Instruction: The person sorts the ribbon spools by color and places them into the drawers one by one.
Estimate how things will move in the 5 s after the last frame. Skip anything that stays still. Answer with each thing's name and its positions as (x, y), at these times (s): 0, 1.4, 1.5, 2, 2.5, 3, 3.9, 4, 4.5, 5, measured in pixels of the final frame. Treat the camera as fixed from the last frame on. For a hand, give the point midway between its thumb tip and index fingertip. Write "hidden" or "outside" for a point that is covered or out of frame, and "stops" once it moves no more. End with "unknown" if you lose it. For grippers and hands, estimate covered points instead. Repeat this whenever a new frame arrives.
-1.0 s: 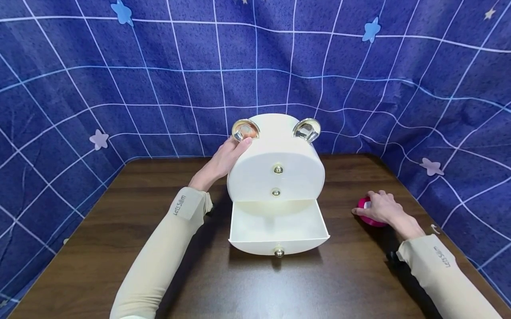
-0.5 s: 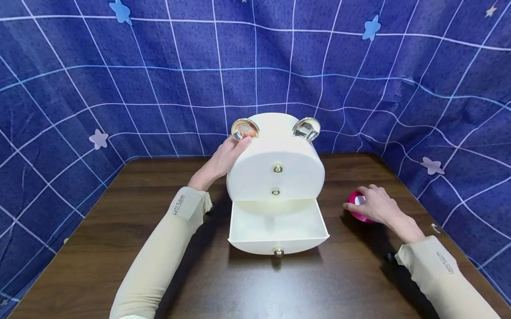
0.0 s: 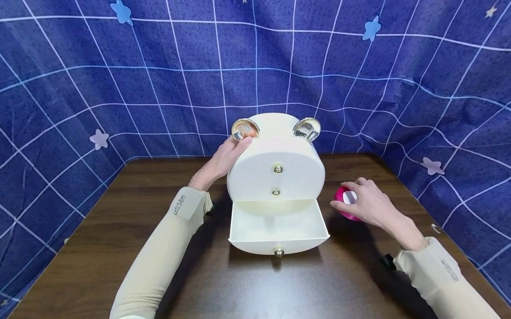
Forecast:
pink ribbon spool: (350, 202) (305, 210) (302, 210) (288, 214) (277, 219) (273, 220) stops
white drawer with gold knob: (279, 232) (279, 232) (279, 232) (279, 232) (279, 232) (279, 232) (279, 228) (279, 226) (277, 216) (276, 209)
right hand: (331, 195) (287, 206) (284, 206) (271, 211) (265, 215) (271, 254) (267, 253) (267, 250) (266, 234) (264, 221)

